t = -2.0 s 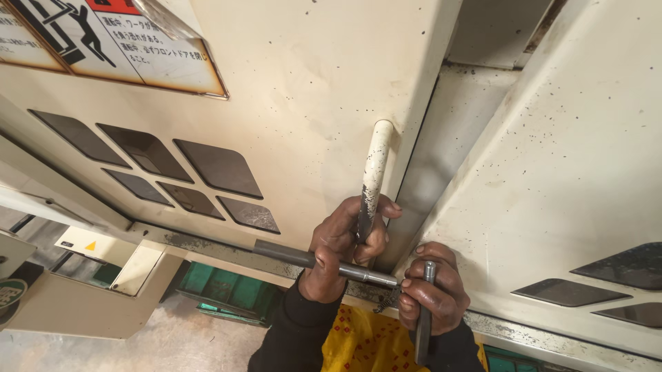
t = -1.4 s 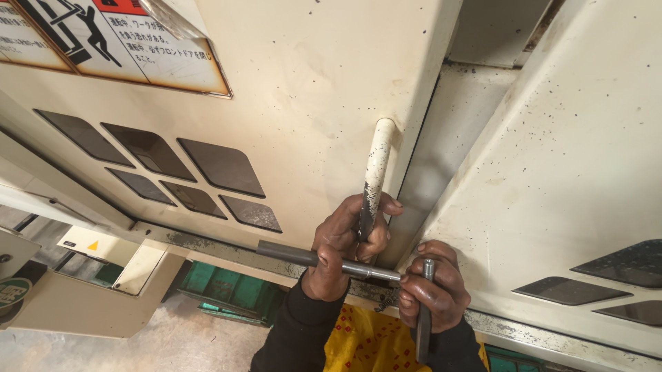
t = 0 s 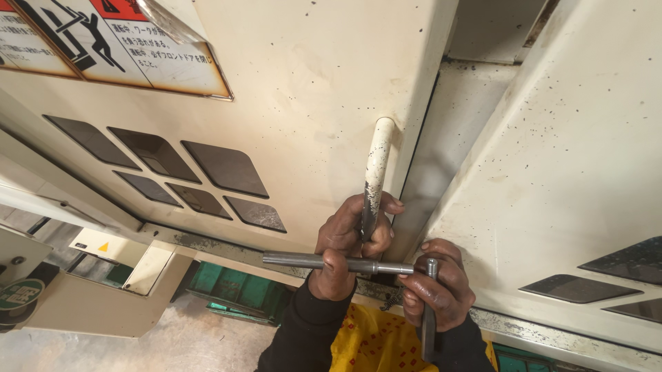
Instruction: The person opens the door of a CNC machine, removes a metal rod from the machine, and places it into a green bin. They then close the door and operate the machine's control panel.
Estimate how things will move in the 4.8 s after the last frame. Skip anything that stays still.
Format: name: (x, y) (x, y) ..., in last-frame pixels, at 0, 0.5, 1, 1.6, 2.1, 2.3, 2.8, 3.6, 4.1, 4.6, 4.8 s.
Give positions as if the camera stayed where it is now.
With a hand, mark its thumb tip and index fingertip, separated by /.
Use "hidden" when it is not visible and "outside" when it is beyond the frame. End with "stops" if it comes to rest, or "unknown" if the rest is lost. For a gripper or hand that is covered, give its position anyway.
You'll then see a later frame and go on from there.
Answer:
left hand: (322, 255)/(388, 200) (312, 256)/(390, 206) (270, 243)/(390, 202) (275, 246)/(392, 199) (281, 244)/(385, 192) (284, 243)/(394, 194) (286, 243)/(398, 198) (279, 252)/(387, 199) (281, 252)/(392, 197) (285, 250)/(394, 198) (287, 251)/(384, 195)

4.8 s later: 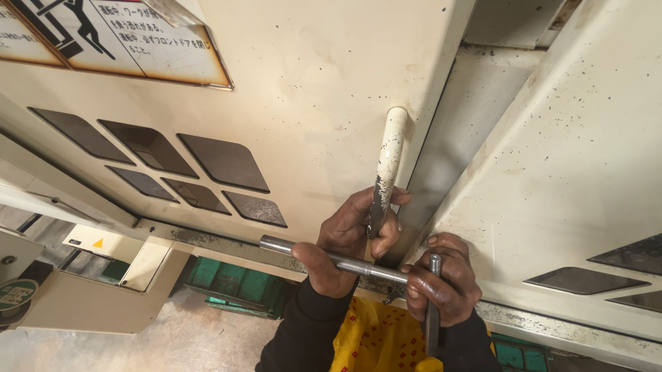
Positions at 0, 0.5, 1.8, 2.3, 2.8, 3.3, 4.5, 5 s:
left hand: (286, 249)/(385, 190) (288, 251)/(391, 189) (294, 256)/(400, 190) (293, 260)/(399, 197) (288, 263)/(394, 193) (292, 263)/(392, 194) (344, 252)/(394, 192) (339, 252)/(394, 190)

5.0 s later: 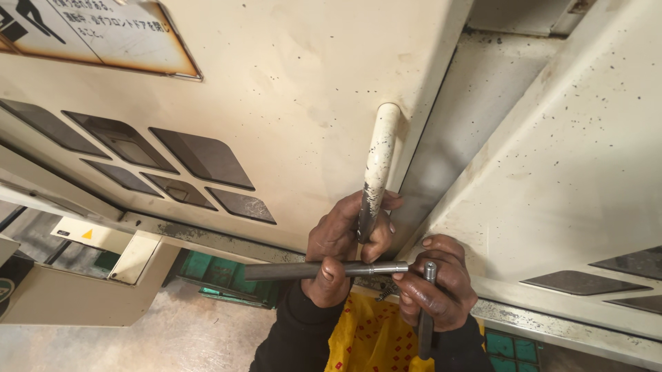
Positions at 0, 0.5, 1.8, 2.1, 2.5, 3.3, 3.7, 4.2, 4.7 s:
cream sliding door with warning label: (249, 117) (250, 116) (234, 118) (199, 111) (162, 100) (155, 103) (158, 102) (165, 102) (166, 102)
dark steel rod with machined end: (327, 270) (327, 270) (303, 264) (292, 269) (265, 260) (258, 261) (259, 259) stops
dark steel rod with machined end: (427, 310) (427, 310) (434, 317) (443, 319) stops
left hand: (326, 260)/(387, 192) (336, 263)/(388, 194) (298, 257)/(375, 197) (287, 259)/(338, 177) (259, 246)/(297, 167) (255, 241)/(283, 167) (257, 243)/(286, 166) (261, 236)/(292, 163) (261, 239)/(292, 163)
right hand: (399, 289)/(400, 280) (402, 293)/(402, 281) (408, 289)/(408, 279) (418, 293)/(418, 281) (422, 288)/(422, 280) (421, 292)/(419, 284) (426, 288)/(422, 283) (429, 286)/(423, 279) (431, 285)/(424, 280)

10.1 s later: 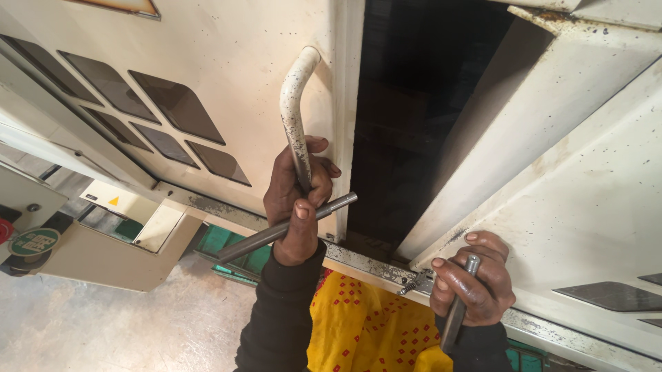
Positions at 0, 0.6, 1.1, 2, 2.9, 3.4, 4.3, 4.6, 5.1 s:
cream sliding door with warning label: (205, 63) (213, 65) (206, 64) (212, 65) (106, 30) outside outside stops
cream sliding door with windows: (602, 205) (602, 205) (602, 205) (591, 215) outside hidden hidden hidden hidden
dark steel rod with machined end: (288, 227) (292, 227) (292, 230) (306, 229) (199, 179) (114, 172) (284, 64) (327, 145) (283, 214)
dark steel rod with machined end: (459, 304) (459, 306) (463, 307) (464, 306) (660, 355) hidden hidden hidden (322, 73)
shiny machined steel rod: hidden hidden hidden hidden (256, 46) (256, 46) (285, 41) (341, 132) (284, 198)
left hand: (301, 204)/(317, 140) (312, 202)/(323, 140) (317, 202)/(323, 141) (338, 202)/(334, 139) (221, 129)/(214, 111) (117, 122)/(101, 105) (288, 68)/(287, 64) (335, 148)/(348, 138) (288, 218)/(285, 191)
right hand: (442, 272)/(438, 268) (446, 272)/(439, 268) (450, 275)/(445, 270) (457, 274)/(455, 267) (648, 320)/(658, 318) (537, 299)/(545, 288) (376, 233)/(381, 212) (366, 230)/(381, 203) (361, 72)/(351, 65)

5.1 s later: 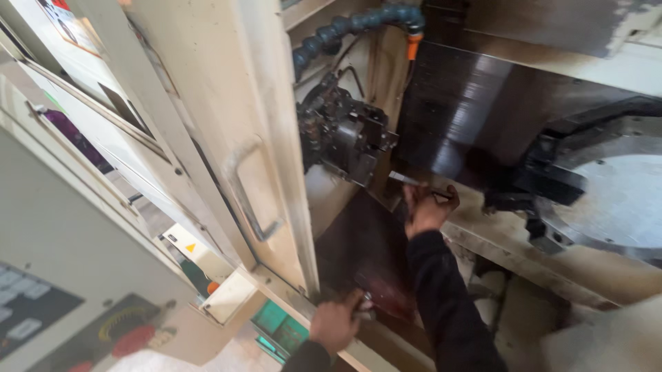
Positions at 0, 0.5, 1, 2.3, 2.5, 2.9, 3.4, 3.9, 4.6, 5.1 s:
dark steel rod with machined end: (354, 313) (365, 315) (372, 336) outside outside outside outside outside outside outside
dark steel rod with machined end: (419, 186) (415, 150) (403, 154) (396, 146) hidden hidden hidden hidden hidden hidden
shiny machined steel rod: (364, 301) (374, 297) (378, 316) (388, 345) outside outside outside outside outside outside
left hand: (358, 319)/(359, 289) (368, 316)/(373, 293) (370, 337)/(375, 303) (392, 338)/(390, 318) outside outside outside outside outside outside
right hand: (453, 188)/(442, 179) (428, 158)/(447, 154) (396, 168)/(437, 156) outside/(411, 352) outside outside outside outside outside outside

